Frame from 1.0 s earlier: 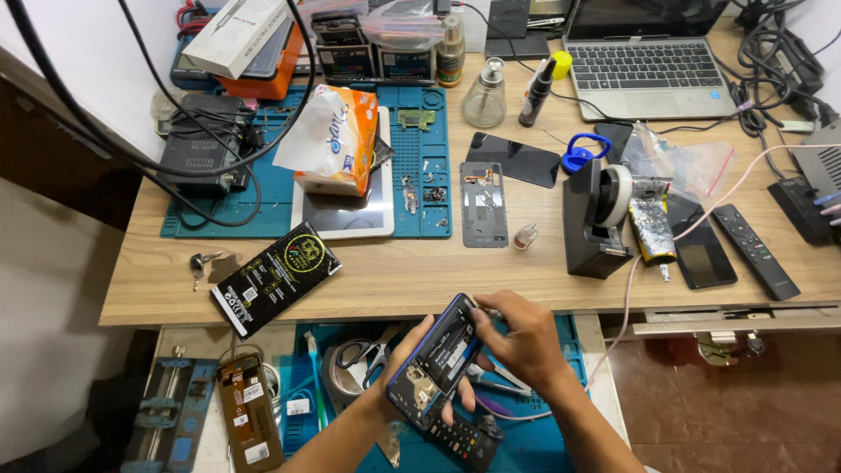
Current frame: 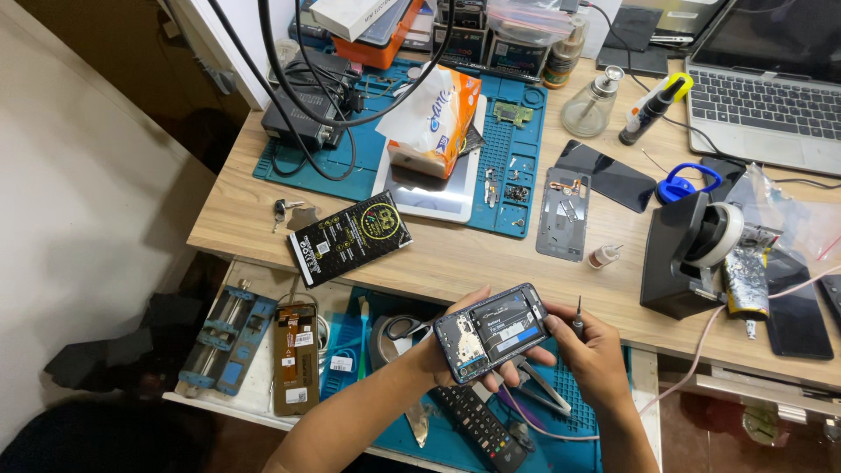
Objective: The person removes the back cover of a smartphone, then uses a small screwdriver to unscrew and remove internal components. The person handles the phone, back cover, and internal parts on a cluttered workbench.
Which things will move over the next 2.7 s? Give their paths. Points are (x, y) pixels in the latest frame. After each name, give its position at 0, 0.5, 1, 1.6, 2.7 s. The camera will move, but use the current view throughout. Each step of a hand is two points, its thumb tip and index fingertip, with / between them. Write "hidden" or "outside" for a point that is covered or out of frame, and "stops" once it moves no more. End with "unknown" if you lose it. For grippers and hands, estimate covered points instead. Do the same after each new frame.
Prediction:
opened smartphone with exposed battery: (491, 332) (540, 305) (538, 304) (534, 302) (536, 295)
small screwdriver: (578, 322) (636, 334) (627, 346) (620, 339) (555, 328)
left hand: (488, 283)/(549, 316) (466, 284)/(493, 279) (490, 326)/(490, 264) (488, 323)/(485, 268) (497, 320)/(494, 292)
right hand: (551, 320)/(540, 304) (602, 326)/(594, 313) (594, 333)/(595, 316) (597, 330)/(619, 312) (545, 330)/(551, 328)

